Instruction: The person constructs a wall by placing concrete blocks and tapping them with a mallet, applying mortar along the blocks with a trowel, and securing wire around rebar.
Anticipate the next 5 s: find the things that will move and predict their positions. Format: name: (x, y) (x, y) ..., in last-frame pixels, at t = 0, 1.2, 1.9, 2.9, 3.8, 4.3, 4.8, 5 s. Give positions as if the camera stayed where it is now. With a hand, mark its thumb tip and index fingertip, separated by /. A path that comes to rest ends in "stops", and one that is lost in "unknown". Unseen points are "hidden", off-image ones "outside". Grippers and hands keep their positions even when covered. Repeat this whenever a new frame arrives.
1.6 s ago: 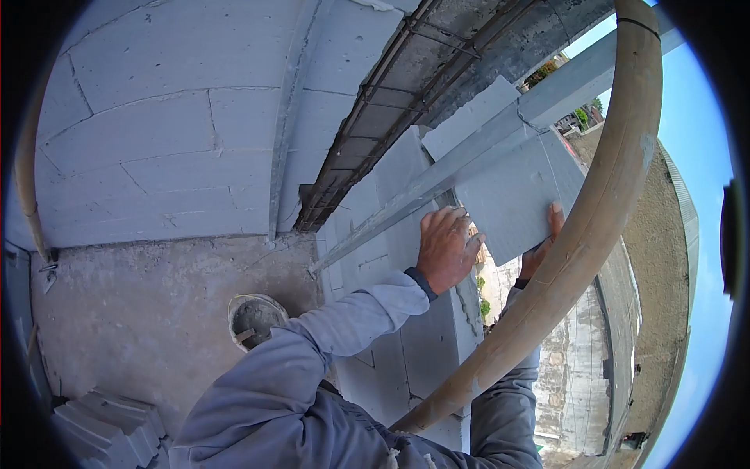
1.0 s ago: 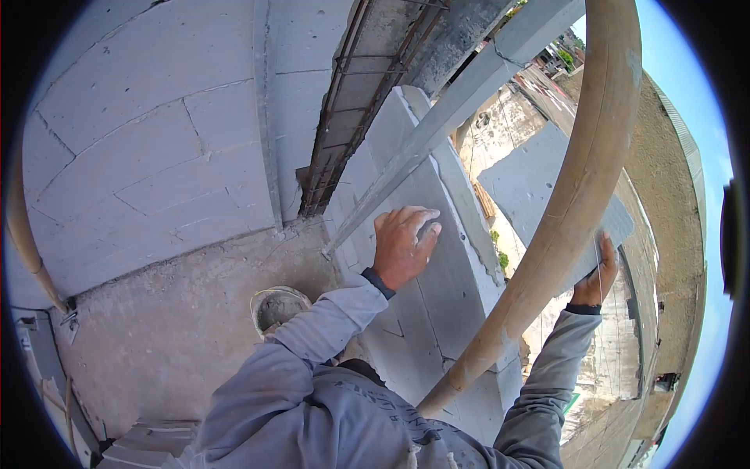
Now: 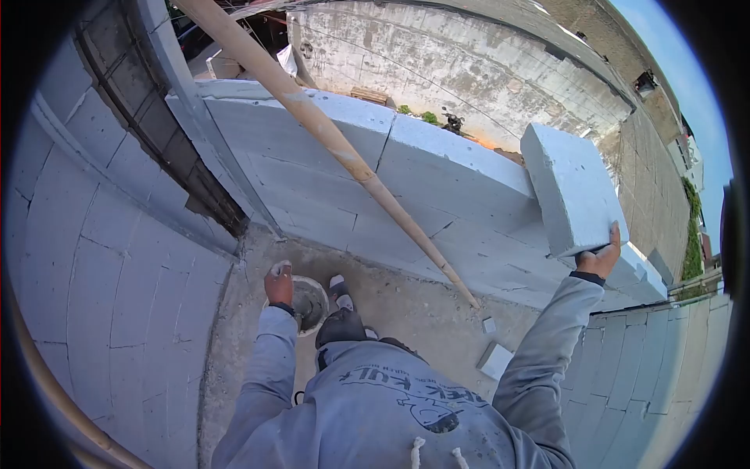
light grey cut concrete block: (574, 190) (384, 340) (389, 344) stops
curved metal sickle: hidden (500, 414) (500, 414) (499, 414) (418, 372) (281, 193) (218, 35) (228, 31)
left hand: (285, 263)/(286, 264) (285, 374)/(280, 374) (351, 341)/(345, 336) (489, 375)/(479, 374) (228, 348)/(232, 344) (162, 224)/(168, 220) (150, 98)/(155, 95) (162, 77)/(165, 73)
right hand: (594, 235)/(608, 221) (400, 354)/(407, 361) (439, 443)/(435, 449) (498, 412)/(498, 416) (431, 400)/(431, 403) (301, 265)/(305, 260) (223, 59)/(226, 67) (236, 35)/(243, 29)

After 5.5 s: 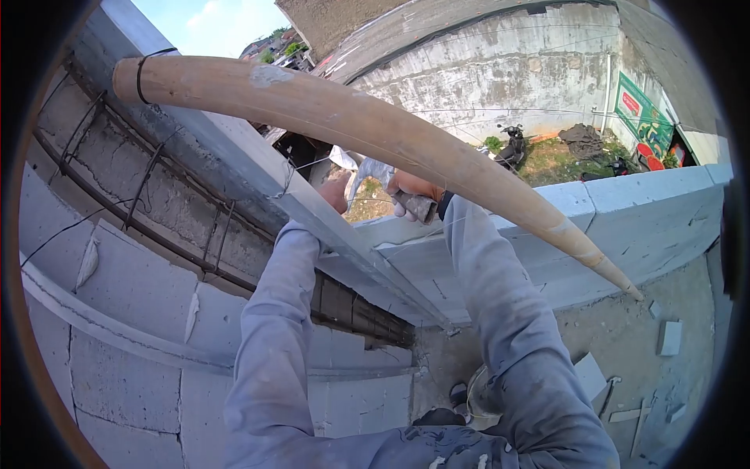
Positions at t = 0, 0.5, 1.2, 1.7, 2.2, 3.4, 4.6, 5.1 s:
curved metal sickle: (381, 172) (422, 187) (467, 262) (489, 277) (515, 315) (444, 213) (377, 190) (380, 194)
thin black tie wire: hidden hidden hidden (273, 360) (273, 360) (250, 333) (265, 337) (283, 328)
left hand: (347, 196)/(347, 171) (350, 190)/(347, 186) (306, 187)/(309, 182) (297, 255)/(300, 245) (311, 307)/(319, 292) (282, 278)/(300, 270) (294, 285)/(309, 278) (314, 277)/(328, 270)
right hand: (392, 183)/(392, 188) (411, 225)/(406, 231) (456, 341)/(451, 327) (476, 362)/(473, 350) (512, 387)/(519, 380) (441, 282)/(437, 282) (371, 227)/(374, 236) (377, 228)/(382, 239)

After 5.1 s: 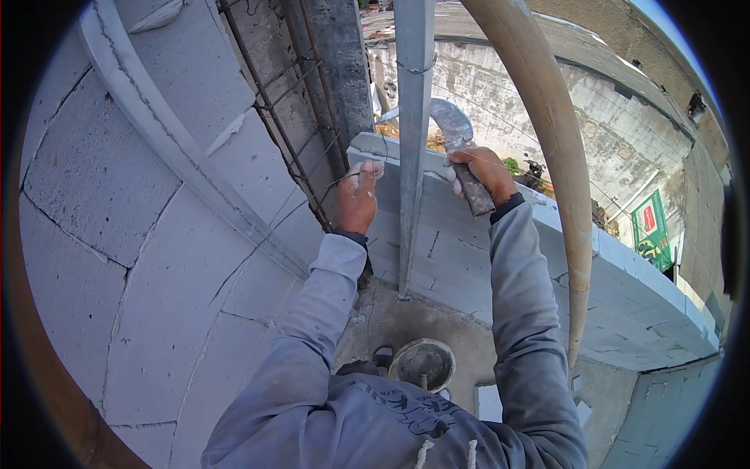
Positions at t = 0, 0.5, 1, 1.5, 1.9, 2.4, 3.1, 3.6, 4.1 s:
curved metal sickle: (457, 132) (458, 139) (492, 158) (495, 185) (520, 266) (411, 262) (350, 168) (377, 131) (376, 138)
thin black tie wire: (326, 191) (337, 218) (330, 220) (332, 220) (314, 239) (324, 247) (317, 245) (323, 247) (309, 248)
left hand: (368, 164)/(378, 167) (359, 200)/(366, 197) (346, 204)/(353, 201) (343, 199)/(358, 191) (313, 210)/(344, 221) (330, 232)/(342, 238) (325, 232)/(331, 246) (332, 234)/(337, 249) (319, 230)/(328, 237)
right hand: (455, 154)/(451, 165) (452, 160)/(450, 172) (482, 202)/(480, 205) (478, 233)/(475, 236) (487, 329)/(489, 327) (409, 329)/(418, 321) (349, 210)/(372, 204) (354, 148)/(383, 134) (343, 157)/(372, 148)

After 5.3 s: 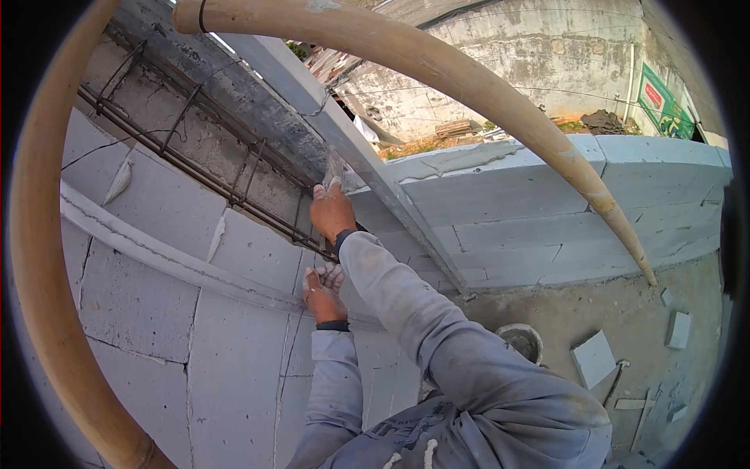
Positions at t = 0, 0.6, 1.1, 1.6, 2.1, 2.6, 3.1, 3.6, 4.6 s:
curved metal sickle: (334, 171) (340, 172) (332, 170) (321, 165) (336, 174) (319, 160) (339, 174) (326, 166) (329, 166)
thin black tie wire: (309, 287) (283, 271) stops
left hand: (307, 270)/(321, 272) (277, 251)/(288, 246) (279, 249)/(291, 243) (281, 252)/(291, 249) (283, 248)/(294, 245) (282, 249)/(295, 246) (284, 250)/(297, 249) stops
right hand: (321, 188)/(340, 183) (326, 184)/(343, 182) (316, 189)/(337, 183) (307, 184)/(330, 173) (319, 195)/(342, 186) (307, 185)/(331, 175) (326, 186)/(346, 182) (317, 185)/(338, 179) (321, 173)/(339, 171)

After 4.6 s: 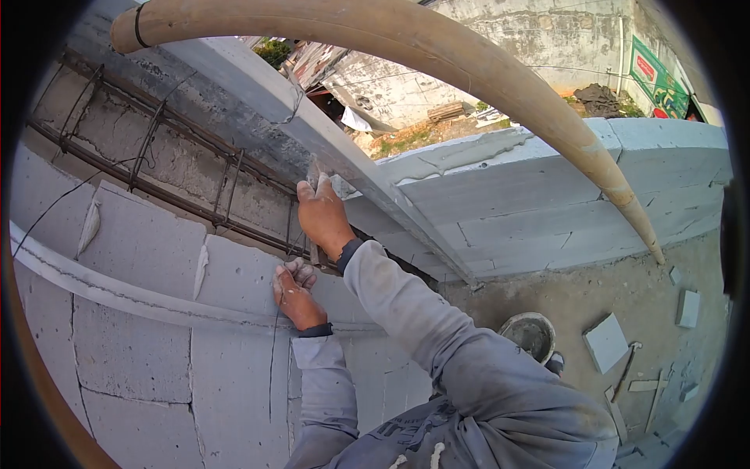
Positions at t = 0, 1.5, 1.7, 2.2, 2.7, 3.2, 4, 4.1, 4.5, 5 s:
curved metal sickle: (314, 174) (327, 191) (323, 186) (339, 209) (362, 251) (400, 287) (592, 330) (587, 324) (574, 329) (577, 323)
thin black tie wire: (281, 293) (282, 298) (283, 297) (283, 307) (332, 314) (340, 312) hidden hidden hidden hidden
left hand: (280, 267)/(293, 265) (282, 270)/(294, 267) (282, 269)/(293, 266) (279, 276)/(294, 274) (334, 286)/(350, 288) (342, 296)/(343, 284) (381, 278)/(377, 266) (376, 273)/(372, 261) (394, 257)/(384, 249) (394, 253)/(381, 244)
right hand: (306, 184)/(327, 177) (310, 203)/(334, 193) (314, 205)/(337, 198) (335, 234)/(350, 217) (398, 329)/(404, 288) (436, 350)/(439, 314) (591, 355)/(600, 353) (582, 347)/(592, 344) (576, 349)/(582, 343) (604, 344)/(614, 334)

